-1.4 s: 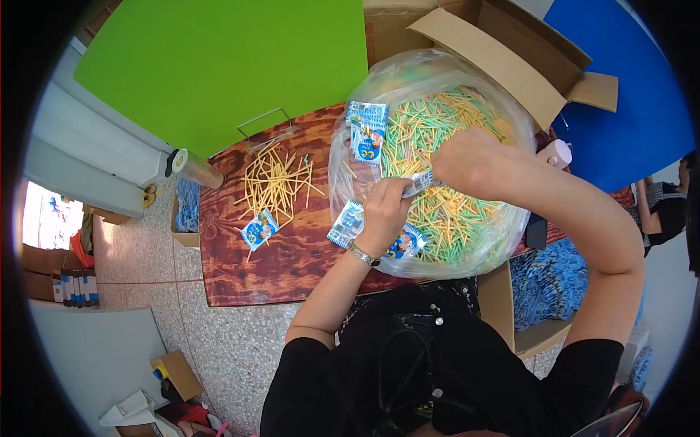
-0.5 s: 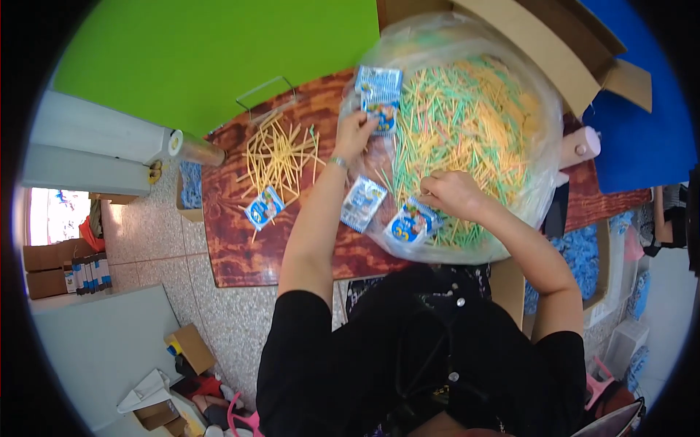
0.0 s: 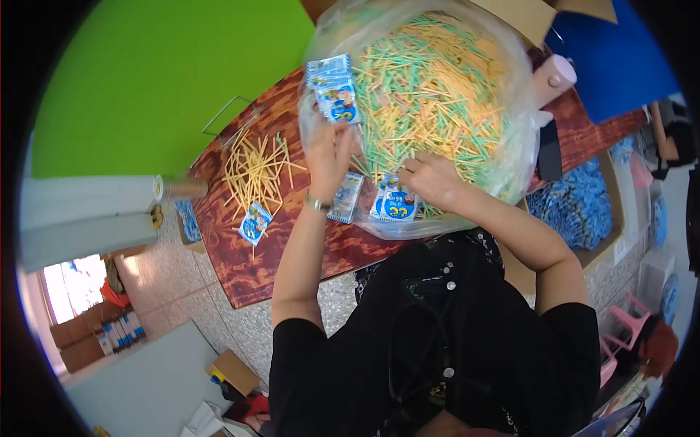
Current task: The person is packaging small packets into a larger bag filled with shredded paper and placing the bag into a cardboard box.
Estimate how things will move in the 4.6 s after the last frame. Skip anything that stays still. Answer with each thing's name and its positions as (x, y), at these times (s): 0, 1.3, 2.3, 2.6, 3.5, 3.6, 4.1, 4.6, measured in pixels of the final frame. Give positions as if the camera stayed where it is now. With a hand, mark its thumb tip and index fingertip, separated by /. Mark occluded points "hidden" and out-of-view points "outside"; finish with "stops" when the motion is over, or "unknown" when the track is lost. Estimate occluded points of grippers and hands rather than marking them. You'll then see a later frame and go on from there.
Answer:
small blue printed packet: (396, 199) (426, 160) (406, 159) (403, 159) (446, 119) (434, 115) (441, 127) (413, 131)
bunch of yellow sticks: hidden hidden hidden hidden (469, 136) (461, 131) (461, 133) (438, 107)
left hand: (349, 133)/(343, 127) (406, 172)/(399, 169) (405, 170)/(395, 173) (399, 170)/(394, 170) (452, 127)/(453, 104) (444, 121)/(447, 99) (445, 142)/(449, 117) (418, 142)/(407, 132)
right hand: (411, 188)/(410, 181) (432, 162)/(422, 154) (474, 78)/(474, 72) (475, 62)/(482, 65) (459, 119)/(448, 129) (455, 119)/(447, 131) (448, 143)/(444, 152) (450, 119)/(463, 106)

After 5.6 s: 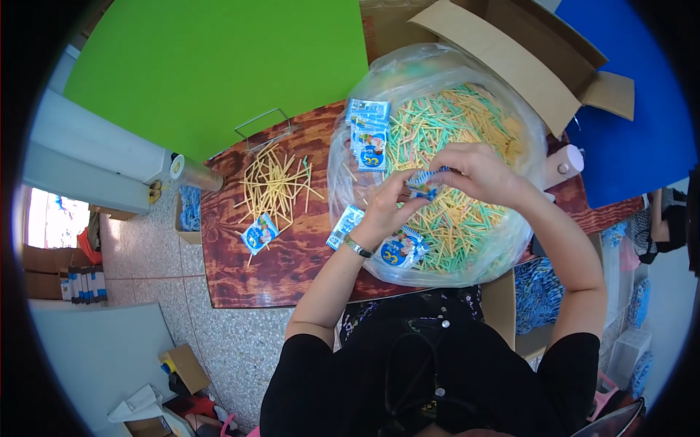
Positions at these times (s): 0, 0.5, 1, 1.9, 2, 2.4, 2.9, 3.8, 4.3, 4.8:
small blue printed packet: (423, 185) (369, 154) stops
small blue printed packet: (402, 249) (402, 249) (399, 248) (423, 224) (428, 222) (431, 206) (430, 210) (423, 194) stops
bunch of yellow sticks: hidden hidden hidden hidden hidden hidden hidden (490, 144) (488, 151) (450, 186)
left hand: (422, 198)/(417, 174) (364, 168)/(358, 169) (373, 194)/(368, 186) (418, 230)/(420, 227) (425, 229)/(423, 227) (427, 219)/(415, 218) (429, 222)/(411, 223) (422, 208)/(412, 205) (420, 207)/(410, 202) (416, 204)/(415, 191)
right hand: (438, 183)/(436, 171) (402, 187)/(405, 180) (415, 233)/(417, 227) (429, 221)/(432, 214) (433, 219)/(435, 212) (469, 165)/(465, 156) (518, 131)/(521, 121) (488, 144)/(475, 144) (485, 155)/(487, 152) (459, 196)/(465, 186)

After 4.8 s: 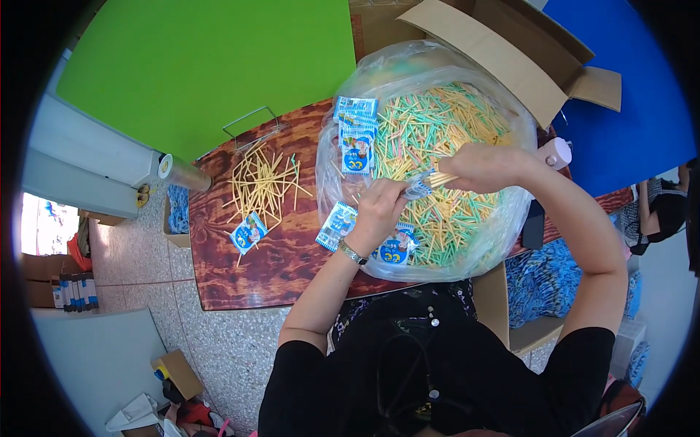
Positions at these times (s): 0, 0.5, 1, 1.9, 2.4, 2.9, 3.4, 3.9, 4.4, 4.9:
small blue printed packet: (417, 187) (415, 188) (397, 173) (357, 153) stops
small blue printed packet: (396, 247) (396, 247) (396, 247) (396, 247) (395, 232) (409, 205) (405, 196) (412, 199) (407, 192) (426, 140)
bunch of yellow sticks: (440, 178) (424, 181) hidden hidden hidden hidden hidden hidden hidden hidden
left hand: (405, 197)/(404, 184) (410, 195)/(409, 178) (392, 185)/(389, 169) (347, 164)/(345, 161) (384, 218)/(383, 206) (406, 219)/(394, 218) (405, 209)/(391, 212) (412, 210)/(398, 213) (408, 206)/(393, 210) (437, 152)/(437, 141)
right hand: (448, 187)/(454, 177) (443, 179)/(438, 166) (414, 169)/(415, 165) (398, 204)/(401, 196) (412, 211)/(413, 207) (418, 205)/(414, 193) (473, 154)/(477, 153) (460, 159)/(470, 160) (466, 155)/(471, 155) (472, 157)/(473, 169)

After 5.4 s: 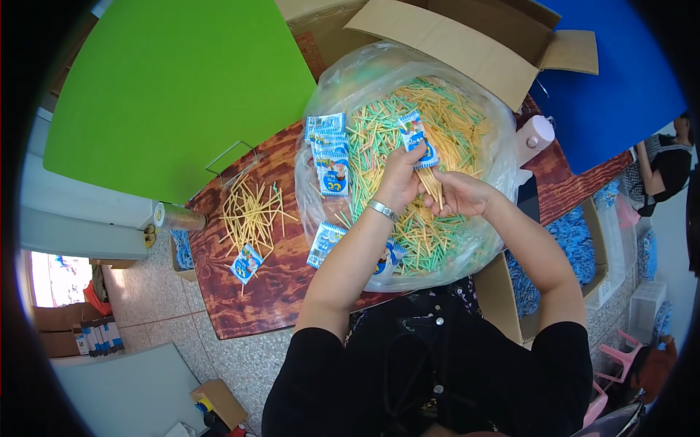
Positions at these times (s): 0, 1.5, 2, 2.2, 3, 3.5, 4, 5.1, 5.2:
small blue printed packet: (417, 139) (384, 193) (384, 201) (381, 185) (323, 211) (342, 210) (334, 204) (334, 182) (334, 182)
small blue printed packet: (389, 257) (389, 257) (389, 257) (389, 257) (389, 257) (389, 257) (389, 257) (377, 246) (376, 235)
bunch of yellow sticks: (431, 185) (410, 156) (396, 187) hidden hidden hidden hidden hidden hidden
left hand: (421, 141)/(428, 143) (385, 208)/(372, 202) (381, 205)/(374, 196) (386, 200)/(375, 189) (335, 221)/(327, 207) (351, 219)/(344, 206) (341, 212)/(333, 201) (370, 243)/(364, 232) (373, 242)/(368, 234)
right hand: (431, 178)/(422, 189) (408, 168)/(414, 167) (411, 192)/(416, 173) (395, 187)/(388, 165) (383, 176)/(381, 175) (348, 188)/(332, 172) (349, 200)/(329, 183) (395, 229)/(384, 218) (388, 228)/(382, 218)

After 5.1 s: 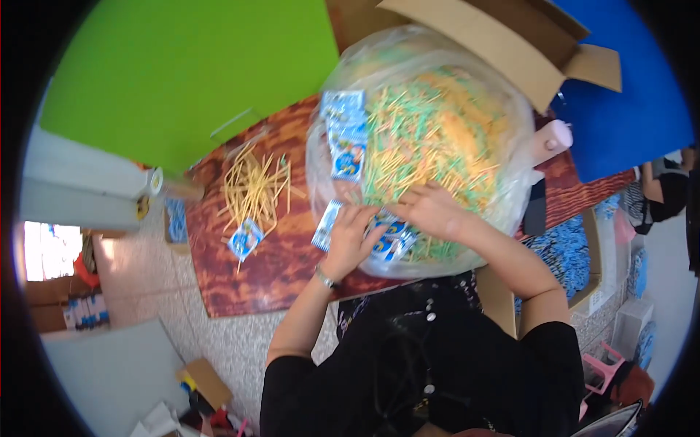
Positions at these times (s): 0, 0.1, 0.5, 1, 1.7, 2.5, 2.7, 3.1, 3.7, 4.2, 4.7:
small blue printed packet: (388, 229) (389, 218) (409, 204) (423, 200) (432, 207) (427, 200) (416, 191) (411, 177) (399, 175) (405, 172) (350, 162)
bunch of yellow sticks: hidden hidden hidden hidden hidden (509, 117) (494, 119) (442, 153) (409, 165) hidden hidden
left hand: (383, 225)/(378, 213) (387, 225)/(382, 216) (412, 209)/(404, 214) (424, 210)/(413, 209) (428, 217)/(415, 217) (424, 213)/(417, 211) (419, 204)/(414, 201) (405, 192)/(393, 185) (403, 189)/(392, 176) (403, 189)/(395, 174) (347, 168)/(340, 166)
right hand: (410, 214)/(399, 201) (404, 212)/(399, 200) (414, 196)/(416, 186) (485, 133)/(487, 128) (516, 144)/(515, 131) (510, 127)/(511, 124) (493, 118)/(487, 122) (444, 168)/(450, 162) (431, 166)/(436, 156) (409, 169)/(403, 154) (398, 223)/(404, 209)

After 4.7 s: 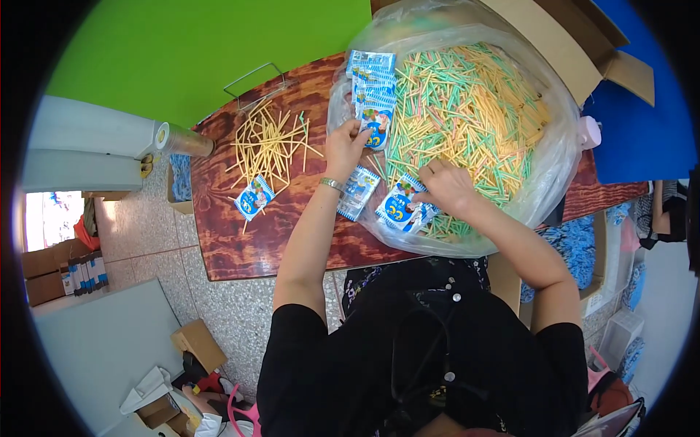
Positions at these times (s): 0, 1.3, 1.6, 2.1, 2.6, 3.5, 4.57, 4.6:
small blue printed packet: (401, 204) (498, 163) (489, 167) (489, 164) (487, 161) (489, 161) (447, 209) (444, 207)
left hand: (370, 131)/(362, 128) (457, 185)/(438, 181) (456, 189)/(437, 185) (459, 193)/(442, 188) (457, 192)/(441, 186) (458, 193)/(445, 187) (477, 185)/(470, 175) (477, 182)/(469, 173)
right hand: (419, 195)/(426, 180) (480, 172)/(477, 158) (534, 132)/(534, 127) (536, 135)/(533, 129) (535, 134)/(532, 123) (523, 132)/(530, 125) (484, 108)/(470, 98) (479, 109)/(465, 100)

